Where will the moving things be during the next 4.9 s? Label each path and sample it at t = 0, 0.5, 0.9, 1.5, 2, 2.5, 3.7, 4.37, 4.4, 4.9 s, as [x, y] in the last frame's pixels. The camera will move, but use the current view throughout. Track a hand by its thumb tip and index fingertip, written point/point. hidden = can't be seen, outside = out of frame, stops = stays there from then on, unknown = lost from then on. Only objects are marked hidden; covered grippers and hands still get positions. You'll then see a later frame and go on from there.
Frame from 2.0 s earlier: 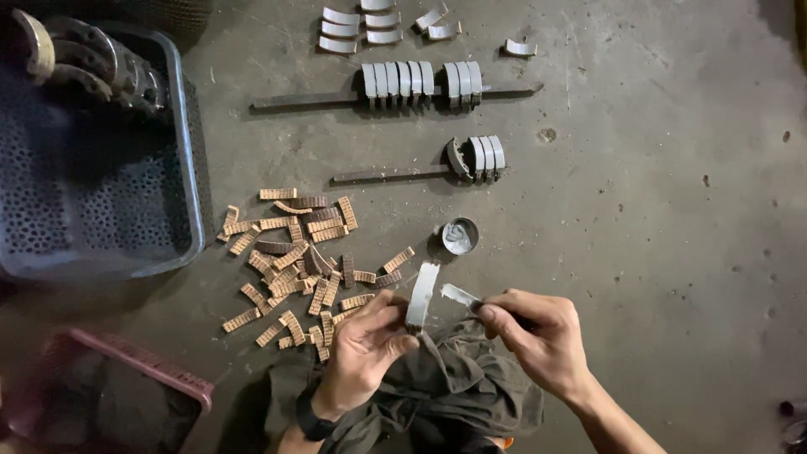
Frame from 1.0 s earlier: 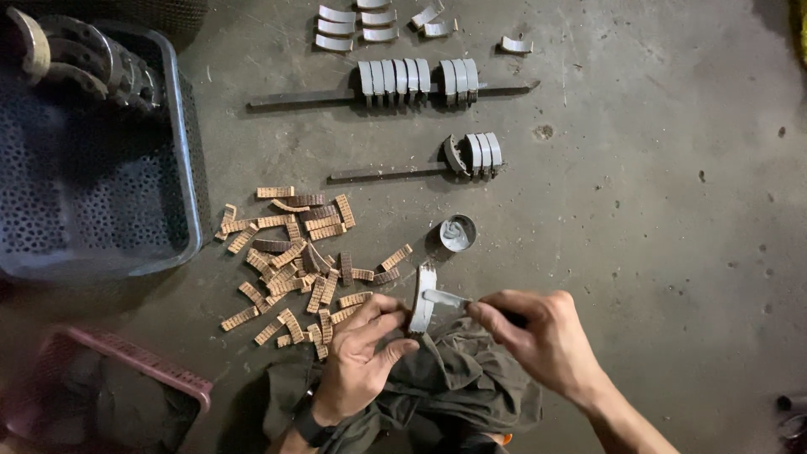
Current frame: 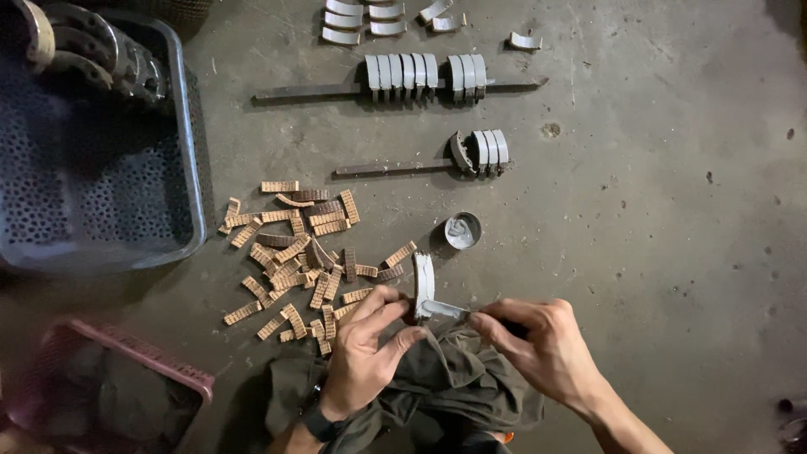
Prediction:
small black-handled spatula: [467, 317] [467, 308] [479, 292] [488, 167] [471, 172] [444, 260] [484, 295] [505, 248] [502, 250] [451, 279]
small round tin of grey paste: [462, 231] [462, 231] [462, 231] [462, 231] [462, 231] [462, 231] [462, 231] [439, 234] [433, 235] [423, 267]
curved metal brake shoe: [424, 286] [432, 293] [443, 308] [432, 157] [448, 148] [462, 149] stops
left hand: [425, 330]/[415, 309] [430, 338]/[421, 313] [430, 348]/[424, 326] [434, 183]/[427, 173] [449, 174]/[442, 162] [448, 274]/[460, 271] [487, 308]/[478, 303] [453, 253]/[426, 199] [446, 254]/[420, 198] [416, 287]/[422, 243]
right hand: [480, 323]/[476, 319] [478, 318]/[476, 311] [488, 293]/[487, 309] [482, 178]/[495, 176] [461, 171]/[471, 181] [459, 274]/[460, 264] [494, 348]/[488, 313] [522, 250]/[515, 243] [519, 252]/[512, 244] [469, 293]/[469, 286]

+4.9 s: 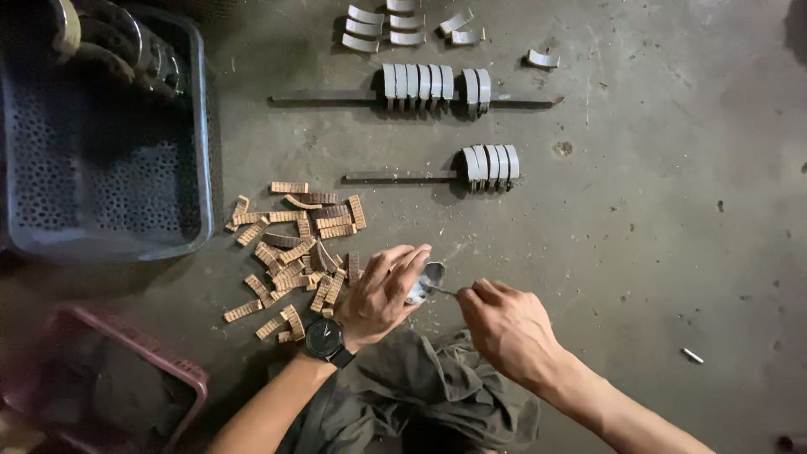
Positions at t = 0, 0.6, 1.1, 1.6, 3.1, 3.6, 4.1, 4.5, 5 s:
small black-handled spatula: [451, 294] [467, 270] [467, 257] [460, 263] [473, 302] [462, 322] [470, 310] [478, 301] [479, 280]
small round tin of grey paste: [425, 280] [443, 242] [439, 234] stops
cream-faced curved brake shoe: [67, 25] [67, 25] [67, 25] [74, 19] [414, 282] [422, 290] [433, 306] [439, 319] [439, 292]
left hand: [416, 299]/[425, 255] [453, 266]/[429, 210] [273, 200]/[269, 185] [80, 68]/[65, 63] [424, 331]/[410, 310] [425, 341]/[410, 319] [417, 349]/[417, 328] [418, 358]/[418, 340] [428, 331]/[439, 317]
right hand: [469, 309]/[469, 302] [475, 281]/[472, 281] [469, 264]/[478, 257] [464, 269]/[472, 260] [486, 314]/[480, 309] [469, 333]/[472, 328] [484, 319]/[477, 309] [487, 306]/[489, 322] [487, 291]/[488, 270]

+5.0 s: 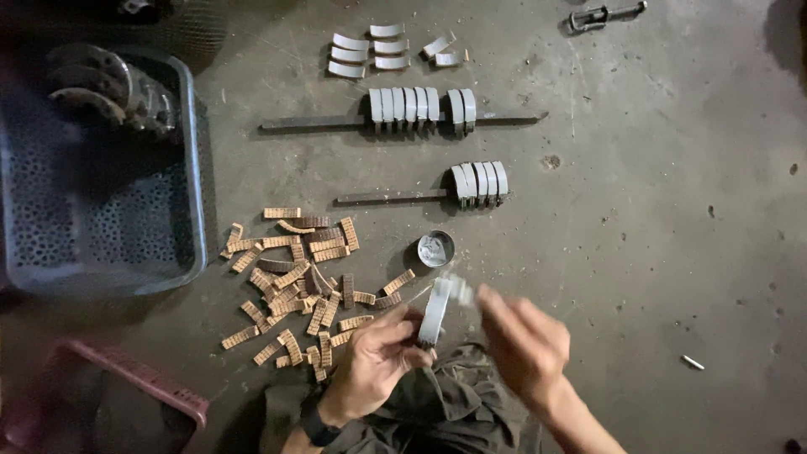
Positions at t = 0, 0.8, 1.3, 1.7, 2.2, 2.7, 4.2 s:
small black-handled spatula: [473, 298] [491, 264] [434, 279] [446, 264] [452, 308] [466, 304] [514, 279]
cream-faced curved brake shoe: [434, 311] [446, 186] stops
curved metal brake shoe: [91, 100] [67, 108] [54, 113] [91, 185] [397, 289] [401, 294] [423, 301]
left hand: [426, 351]/[436, 336] [424, 218]/[422, 212] [118, 103]/[72, 109] [140, 223]/[155, 206] [404, 329]/[399, 304] [408, 340]/[408, 317] [419, 347]/[424, 337]
right hand: [481, 307]/[481, 287] [497, 280]/[493, 269] [436, 287]/[440, 272] [447, 274]/[451, 258] [465, 314]/[460, 318] [482, 315]/[477, 311] [516, 292]/[503, 291]

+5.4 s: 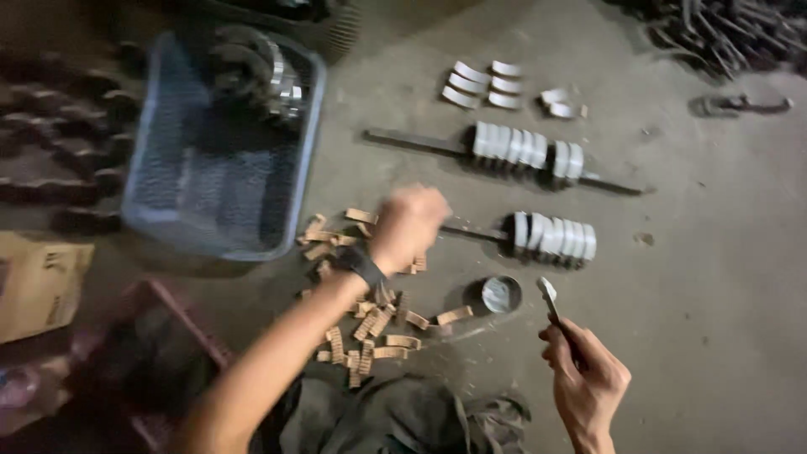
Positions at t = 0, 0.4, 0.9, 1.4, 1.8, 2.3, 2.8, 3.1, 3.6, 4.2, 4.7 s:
small black-handled spatula: [555, 315] [526, 325] [562, 337] [517, 382] [554, 388] [545, 397] [557, 385] [556, 375] [564, 318] [568, 305] [547, 312]
curved metal brake shoe: hidden [251, 58] [408, 276] [510, 355] [504, 349] [513, 353] [517, 389] [516, 396] [512, 345] [505, 227] [523, 233]
left hand: [441, 208]/[435, 210] [297, 68]/[260, 66] [403, 310]/[412, 301] [499, 402]/[500, 367] [495, 394]/[495, 354] [495, 400]/[489, 367] [488, 419]/[491, 386] [485, 427]/[484, 392] [491, 381]/[499, 369] [492, 248]/[494, 240] [324, 115]/[321, 121]
right hand: [558, 330]/[555, 319] [522, 332]/[531, 317] [558, 345]/[571, 329] [530, 396]/[521, 400] [568, 406]/[561, 391] [553, 410]/[554, 402] [569, 398]/[560, 391] [570, 387]/[562, 395] [572, 338]/[581, 319] [567, 319]/[567, 305] [547, 321]/[558, 310]

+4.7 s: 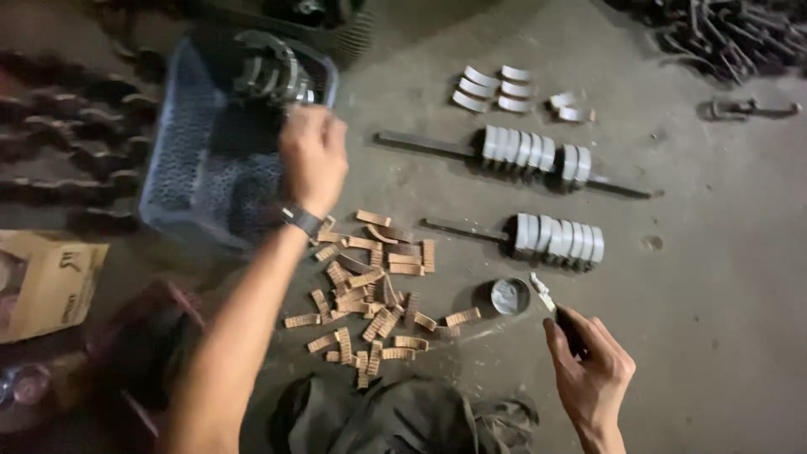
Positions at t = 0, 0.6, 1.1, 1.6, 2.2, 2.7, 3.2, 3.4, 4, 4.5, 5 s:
small black-handled spatula: [554, 311] [550, 320] [552, 377] [569, 375] [561, 401] [566, 384] [587, 361] [596, 351] [567, 339] [533, 335] [571, 326]
curved metal brake shoe: hidden [290, 45] [505, 336] [518, 349] [531, 360] [529, 383] [525, 385] [510, 306] [525, 241] stops
curved metal brake shoe: hidden hidden [279, 78] [279, 78] [279, 78] [279, 78] [279, 78] [279, 78] [279, 78] [265, 64] [362, 171]
left hand: [335, 120]/[332, 126] [284, 52]/[293, 63] [500, 388]/[498, 359] [507, 398]/[501, 366] [512, 407]/[501, 379] [497, 414]/[498, 385] [501, 424]/[502, 401] [490, 339]/[499, 325] [499, 254]/[498, 248] [300, 112]/[288, 91] [361, 193]/[368, 186]
right hand: [553, 320]/[564, 309] [549, 331]/[560, 314] [569, 391]/[556, 394] [584, 394]/[577, 384] [570, 415]/[565, 403] [578, 395]/[568, 386] [605, 378]/[589, 384] [599, 375]/[594, 366] [573, 359]/[562, 350] [533, 348]/[539, 338] [567, 338]/[577, 317]

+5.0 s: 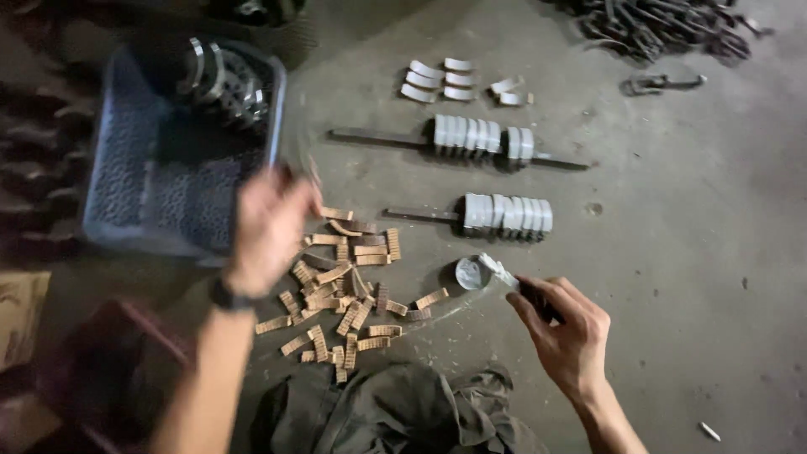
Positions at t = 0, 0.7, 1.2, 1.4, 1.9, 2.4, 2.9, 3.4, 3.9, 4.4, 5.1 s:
small black-handled spatula: [516, 285] [495, 329] [515, 347] [509, 347] [519, 333] [526, 335] [553, 294] [531, 299] [495, 288] [495, 293] [499, 361]
curved metal brake shoe: [303, 158] [473, 316] [478, 310] [478, 313] [486, 344] [474, 324] [472, 312] [454, 219] [462, 219] stops
curved metal brake shoe: [198, 64] [198, 64] [198, 64] [198, 64] [198, 64] [198, 64] [198, 64] [198, 64] [198, 64] [222, 84] [476, 325]
left hand: [308, 185]/[314, 179] [466, 360]/[467, 337] [472, 356]/[462, 330] [469, 360]/[461, 348] [469, 380]/[466, 354] [460, 371]/[465, 350] [457, 349]/[460, 339] [450, 240]/[445, 231] [263, 133]/[260, 136] [223, 112]/[211, 97] [471, 374]/[465, 348]
right hand: [514, 296]/[520, 276] [507, 338]/[500, 342] [518, 355]/[519, 348] [518, 359]/[512, 345] [533, 341]/[527, 348] [543, 349]/[534, 340] [558, 309]/[553, 298] [538, 315]/[533, 304] [504, 302]/[503, 290] [496, 307]/[502, 289] [512, 368]/[506, 377]

